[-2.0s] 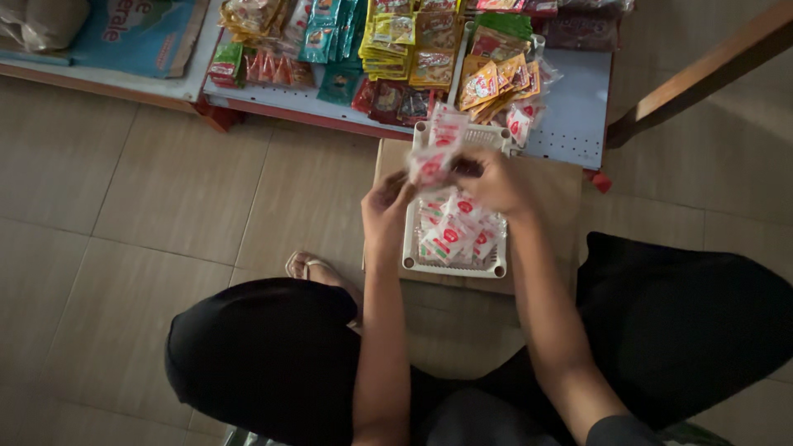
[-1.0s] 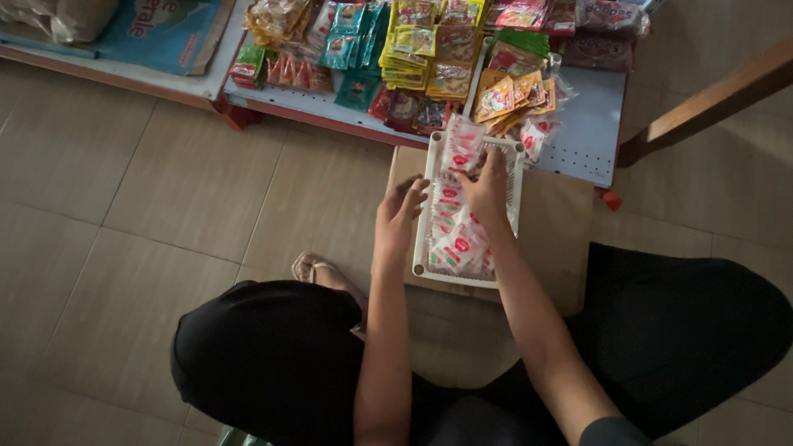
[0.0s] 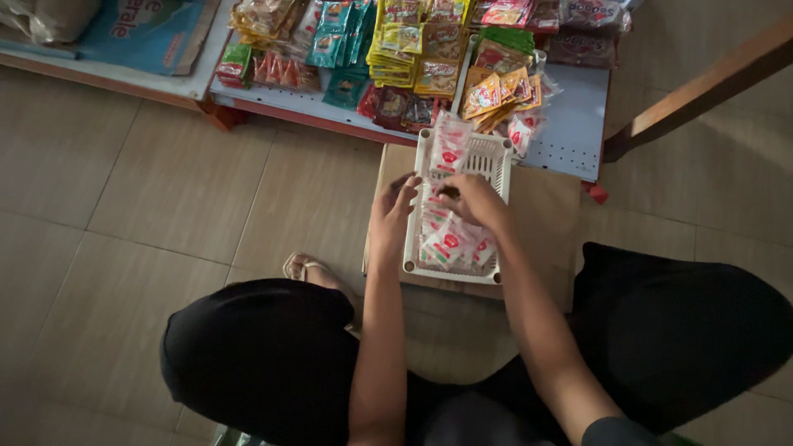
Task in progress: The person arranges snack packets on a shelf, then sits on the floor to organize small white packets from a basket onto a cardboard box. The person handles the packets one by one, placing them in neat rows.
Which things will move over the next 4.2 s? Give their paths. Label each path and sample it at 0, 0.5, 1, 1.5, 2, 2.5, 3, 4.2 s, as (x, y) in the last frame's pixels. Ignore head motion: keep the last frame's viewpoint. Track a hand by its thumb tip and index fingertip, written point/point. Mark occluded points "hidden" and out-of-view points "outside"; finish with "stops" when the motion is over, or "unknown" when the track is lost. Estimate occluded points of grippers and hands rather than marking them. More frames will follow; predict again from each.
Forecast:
white sachet with red logo: (436, 192) (436, 194) (431, 163) (449, 158) stops
small bunch of white sachets: hidden (432, 203) (409, 167) (416, 187) (415, 193) (410, 184) (409, 179) (459, 203)
white sachet with red logo: (447, 243) (447, 243) (447, 243) (447, 243) (447, 243) (447, 243) (449, 241) (456, 162)
left hand: (409, 184)/(414, 174) (412, 183)/(417, 174) (414, 182)/(420, 183) (411, 195)/(413, 191) (414, 198)/(413, 198) (407, 192)/(409, 195) (401, 182)/(403, 182) (441, 197)/(447, 185)
right hand: (435, 203)/(437, 191) (434, 210)/(430, 188) (443, 174)/(437, 152) (441, 174)/(488, 142) (442, 168)/(477, 137) (461, 170)/(477, 148) (451, 239)/(456, 207) (471, 160)/(475, 152)

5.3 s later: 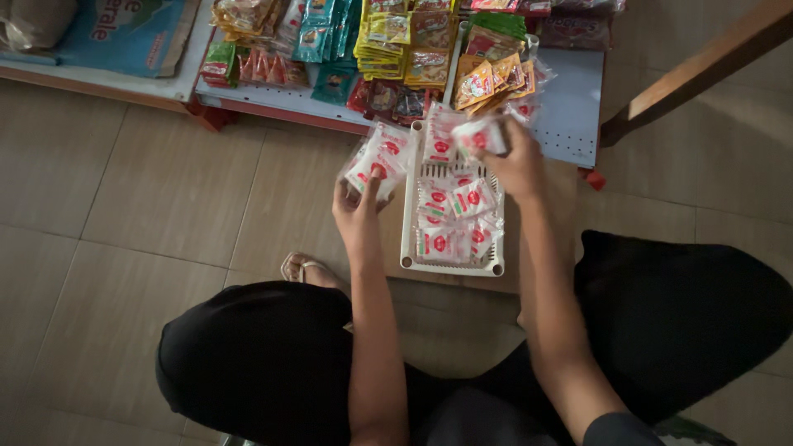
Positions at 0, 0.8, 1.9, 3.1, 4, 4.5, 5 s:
small bunch of white sachets: (380, 161) (396, 167) (410, 176) (404, 177) (391, 167) stops
white sachet with red logo: (478, 136) (441, 146) stops
white sachet with red logo: (471, 198) hidden (467, 197) (480, 166) (479, 149) stops
white sachet with red logo: (435, 197) (435, 197) (435, 197) (435, 197) (435, 197) (481, 161) (469, 171)
left hand: (374, 174)/(366, 165) (388, 179)/(383, 170) (403, 188)/(399, 182) (400, 187)/(394, 180) (385, 181)/(379, 177) stops
right hand: (470, 149)/(484, 124) (435, 165)/(468, 138) (461, 199)/(473, 168) (486, 142)/(491, 125) (435, 196)/(446, 176) (491, 152)/(504, 137) (470, 147)/(494, 112)

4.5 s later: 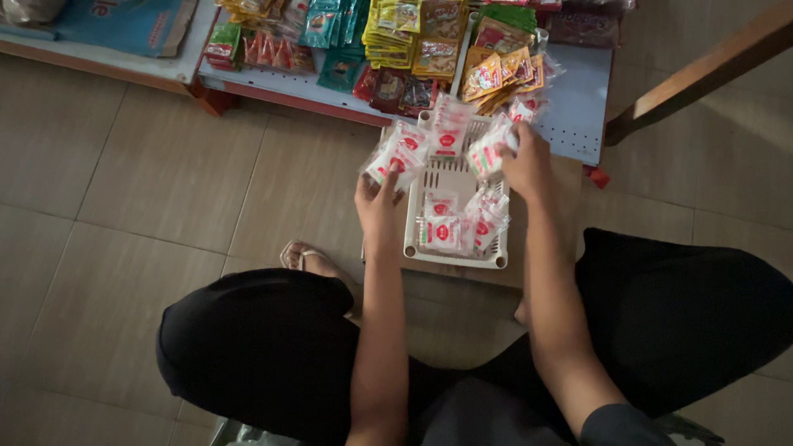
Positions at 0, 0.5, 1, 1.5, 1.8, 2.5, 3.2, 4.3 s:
small bunch of white sachets: (398, 155) (396, 156) (393, 158) (397, 160) (411, 166) (412, 169) (434, 156) (386, 149)
white sachet with red logo: hidden hidden hidden hidden hidden hidden (451, 130) (453, 145)
left hand: (392, 169)/(387, 163) (390, 169)/(385, 163) (390, 170)/(383, 165) (392, 171)/(387, 165) (404, 177)/(398, 171) (403, 181)/(398, 174) (410, 163)/(413, 153) (381, 161)/(377, 157)
right hand: (497, 145)/(511, 131) (478, 139)/(504, 104) (435, 172)/(438, 140) (440, 157)/(478, 121) (444, 156)/(482, 95) (446, 162)/(489, 106) (452, 169)/(469, 132) (458, 149)/(459, 142)

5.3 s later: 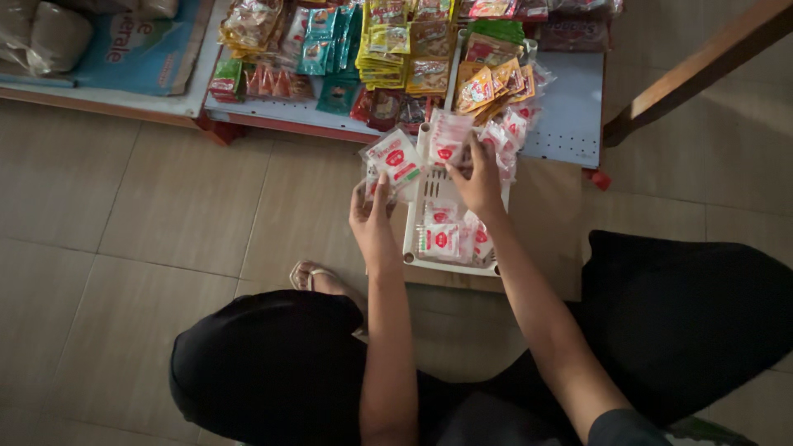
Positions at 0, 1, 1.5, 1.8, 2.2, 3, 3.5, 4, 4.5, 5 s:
small bunch of white sachets: (389, 167) (386, 169) (401, 168) (415, 175) (429, 195) (402, 184) (429, 196) (431, 205) (431, 203) (412, 184)
white sachet with red logo: (504, 164) (478, 180) (489, 174) (479, 167) (466, 187) (453, 168) (445, 162) stops
white sachet with red logo: (395, 157) (392, 157) (406, 162) (419, 171) (433, 192) (406, 181) (435, 195) (436, 203) (436, 202) (418, 180)
left hand: (383, 180)/(381, 177) (379, 181)/(378, 181) (401, 185)/(397, 170) (408, 190)/(395, 176) (436, 196)/(433, 177) (403, 193)/(395, 183) (433, 202)/(419, 190) (432, 213)/(411, 200) (432, 213)/(415, 199) (415, 192)/(408, 183)
right hand: (449, 166)/(472, 130) (490, 173)/(506, 157) (497, 173)/(508, 164) (500, 156)/(507, 149) (460, 163)/(467, 153) (459, 172)/(468, 151) (447, 178)/(471, 140) (441, 177)/(476, 140) (444, 178)/(462, 155) (461, 154)/(469, 154)

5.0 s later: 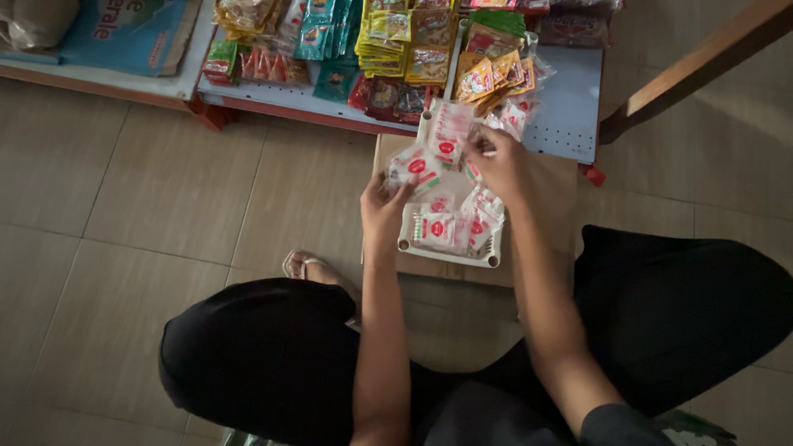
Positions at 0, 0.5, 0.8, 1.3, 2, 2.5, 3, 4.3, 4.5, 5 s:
small bunch of white sachets: (411, 171) (422, 171) (410, 175) (384, 171) (389, 171) (411, 170) (406, 150) (442, 159) stops
white sachet with red logo: (418, 167) (442, 160) (466, 133) (446, 153) (443, 153) hidden hidden hidden hidden hidden
left hand: (415, 179)/(407, 170) (425, 176)/(416, 163) (405, 174)/(400, 163) (378, 169)/(375, 161) (382, 168)/(382, 160) (400, 168)/(398, 157) (408, 172)/(404, 158) (415, 199)/(407, 192) (415, 200)/(406, 193) (416, 193)/(404, 188)
right hand: (461, 142)/(469, 142) (453, 155)/(458, 155) (476, 144)/(484, 148) (448, 162)/(460, 157) (447, 159)/(469, 155) (427, 168)/(432, 173) (426, 193)/(424, 168) (453, 167)/(457, 164) (447, 173)/(462, 168) (445, 167)/(468, 150)

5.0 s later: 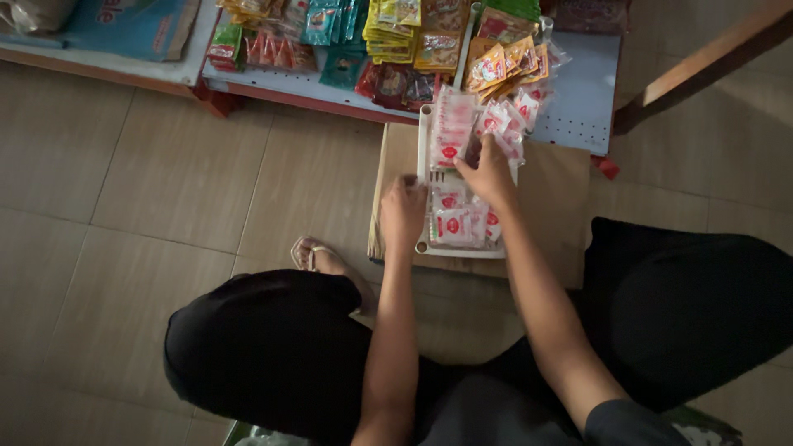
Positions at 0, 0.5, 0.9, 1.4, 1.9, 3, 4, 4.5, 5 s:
white sachet with red logo: (449, 198) (450, 197) (470, 169) (478, 168) (460, 153) (449, 156) stops
white sachet with red logo: hidden hidden (496, 214) (496, 214) (496, 214) hidden hidden (484, 196) (461, 211)
left hand: (424, 185)/(412, 179) (407, 165)/(406, 158) (418, 169)/(413, 154) (459, 189)/(460, 174) (444, 173)/(446, 168) (428, 190)/(410, 160) (435, 188)/(417, 154) (420, 169)/(412, 148) (410, 169)/(410, 151)
right hand: (454, 158)/(478, 141) (452, 200)/(459, 178) (463, 169)/(467, 162) (495, 157)/(493, 145) (470, 182)/(478, 170) (454, 172)/(471, 157) (453, 169)/(473, 155) (471, 208)/(475, 190) (463, 203)/(463, 189)

